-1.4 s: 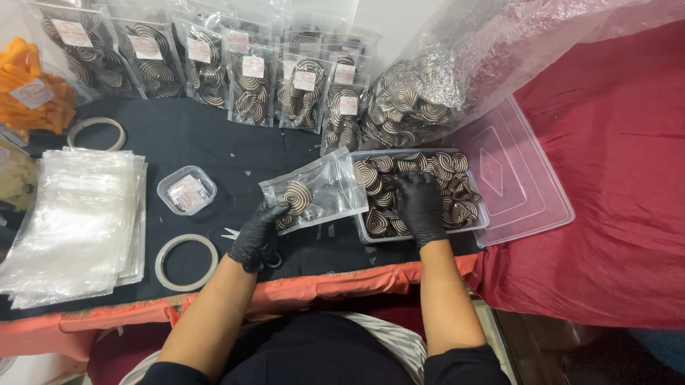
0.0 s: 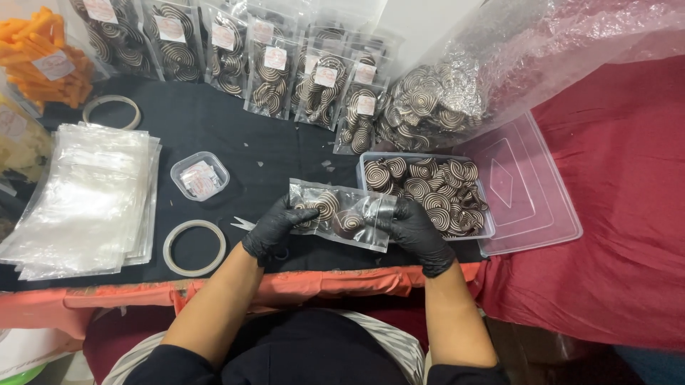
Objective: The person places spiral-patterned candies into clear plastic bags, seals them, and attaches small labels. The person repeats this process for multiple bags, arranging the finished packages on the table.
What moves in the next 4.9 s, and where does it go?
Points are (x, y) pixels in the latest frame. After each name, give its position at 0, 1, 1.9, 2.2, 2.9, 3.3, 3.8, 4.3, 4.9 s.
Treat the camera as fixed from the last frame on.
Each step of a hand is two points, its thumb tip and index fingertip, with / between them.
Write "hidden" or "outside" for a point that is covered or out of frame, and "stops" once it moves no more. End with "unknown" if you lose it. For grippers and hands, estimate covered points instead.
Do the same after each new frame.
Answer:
clear zip bag of spiral candies: (340, 215) (324, 189) (328, 197) (340, 210) (357, 233) (349, 247) (344, 267) (319, 242) (321, 243)
spiral-patterned candy: (348, 222) (318, 199) (326, 205) (339, 216) (360, 239) hidden hidden hidden hidden
spiral-patterned candy: hidden hidden (401, 203) (383, 208) (376, 216) (357, 231) (347, 246) (318, 222) (320, 223)
left hand: (327, 208)/(323, 197) (295, 194)/(296, 192) (301, 200)/(302, 194) (317, 208)/(317, 201) (314, 217)/(322, 211) (355, 268)/(358, 256) (359, 261)/(360, 252) (334, 233)/(331, 226) (335, 233)/(333, 229)
right hand: (363, 220)/(366, 212) (397, 215)/(398, 195) (412, 203)/(428, 185) (395, 210)/(405, 198) (389, 212)/(400, 205) (373, 225)/(377, 221) (360, 240)/(360, 235) (382, 227)/(378, 207) (384, 204)/(386, 197)

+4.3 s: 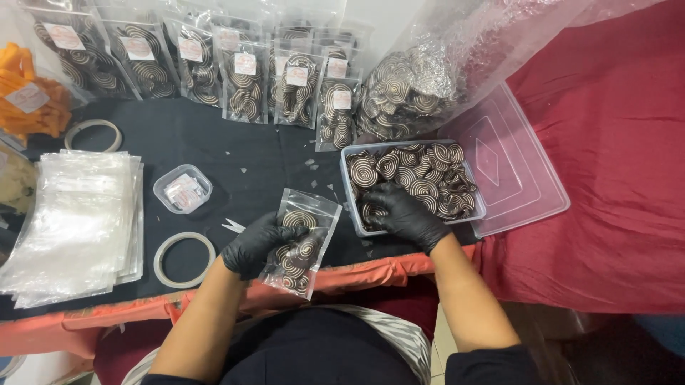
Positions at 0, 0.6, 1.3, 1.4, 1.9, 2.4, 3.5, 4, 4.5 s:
clear zip bag of spiral candies: (301, 243) (303, 244) (302, 241) (303, 241) (308, 246) (309, 249) (311, 287) (316, 292) (314, 287)
spiral-patterned candy: (299, 222) (300, 223) (300, 222) (300, 222) (307, 226) (311, 231) hidden hidden hidden
spiral-patterned candy: hidden hidden (360, 187) (360, 187) (360, 187) (356, 184) (337, 259) (342, 277) (337, 268)
left hand: (314, 232)/(313, 225) (315, 232)/(314, 228) (315, 231)/(314, 225) (316, 231)/(315, 226) (323, 236)/(321, 230) (323, 241)/(323, 235) (327, 262)/(331, 254) (329, 283)/(328, 265) (321, 246)/(331, 253)
right hand: (366, 221)/(361, 201) (369, 197)/(370, 190) (409, 168)/(410, 158) (422, 164)/(423, 154) (374, 178)/(366, 165) (362, 181)/(364, 148) (341, 257)/(335, 240) (340, 271)/(342, 261) (334, 257)/(336, 255)

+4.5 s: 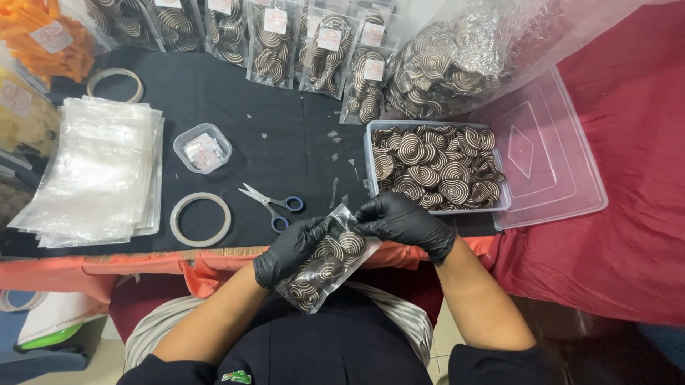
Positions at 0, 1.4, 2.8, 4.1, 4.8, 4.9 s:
clear zip bag of spiral candies: (327, 260) (335, 251) (316, 212) (346, 245) (344, 252) (343, 252)
spiral-patterned candy: (351, 244) (357, 235) (326, 204) (364, 236) (363, 239) hidden
spiral-patterned candy: hidden hidden (423, 136) (368, 213) (343, 226) (342, 228)
left hand: (338, 220)/(347, 228) (336, 218)/(342, 231) (315, 223)/(322, 200) (347, 252)/(353, 240) (354, 240)/(357, 232) (358, 236)/(360, 230)
right hand: (350, 232)/(352, 231) (366, 226)/(367, 219) (417, 148)/(416, 135) (378, 217)/(375, 205) (359, 233)/(357, 226) (355, 238)/(352, 219)

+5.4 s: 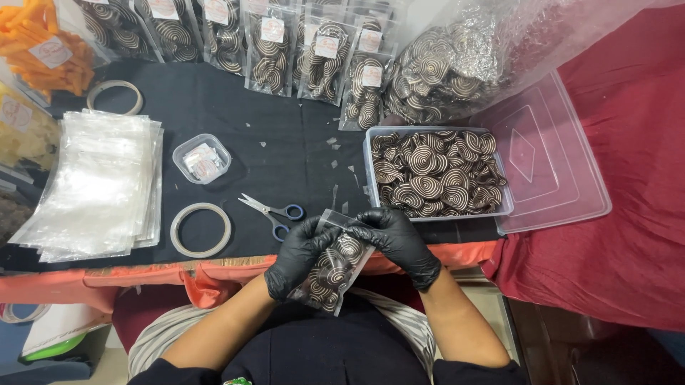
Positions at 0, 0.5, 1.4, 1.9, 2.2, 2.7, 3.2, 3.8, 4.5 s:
clear zip bag of spiral candies: (334, 262) (332, 250) (311, 198) (303, 156) (301, 137) stops
roll of clear tape: (200, 230) (200, 230) (200, 230) (200, 230) (200, 230) (200, 230) (200, 230) (197, 231) (226, 203)
small white printed label: hidden hidden hidden hidden hidden hidden (276, 167) (270, 172) (263, 179)
left hand: (344, 230)/(343, 224) (337, 210)/(336, 200) (311, 151)/(309, 144) (314, 206)/(294, 165) (312, 226)/(313, 192) (304, 218)/(295, 206) (312, 222)/(311, 203) (199, 269)/(190, 244) (230, 212)/(232, 195)
right hand: (347, 229)/(349, 217) (343, 217)/(343, 209) (311, 155)/(310, 151) (333, 118)/(330, 112) (304, 114)/(317, 103) (203, 171)/(198, 163) (284, 161)/(288, 159) (224, 201)/(214, 190) (268, 172)/(269, 170)

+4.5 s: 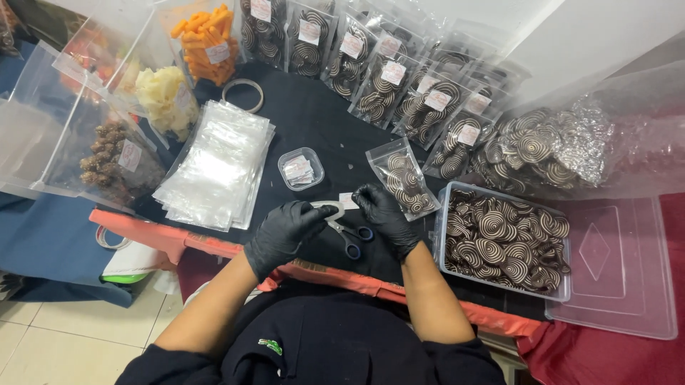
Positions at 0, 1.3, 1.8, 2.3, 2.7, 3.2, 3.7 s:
roll of clear tape: (319, 215) hidden hidden hidden hidden (286, 214) (282, 215)
left hand: (323, 225)/(329, 211) (336, 211)/(333, 196) (319, 205)/(314, 197) (329, 204)/(324, 191) (333, 202)/(323, 195) (296, 235)/(303, 219) (330, 198)/(312, 215)
right hand: (355, 195)/(355, 193) (323, 227)/(337, 200) (349, 251)/(349, 224) (351, 255)/(342, 235) (350, 219)/(337, 228) (349, 232)/(338, 236) (355, 246)/(342, 240)

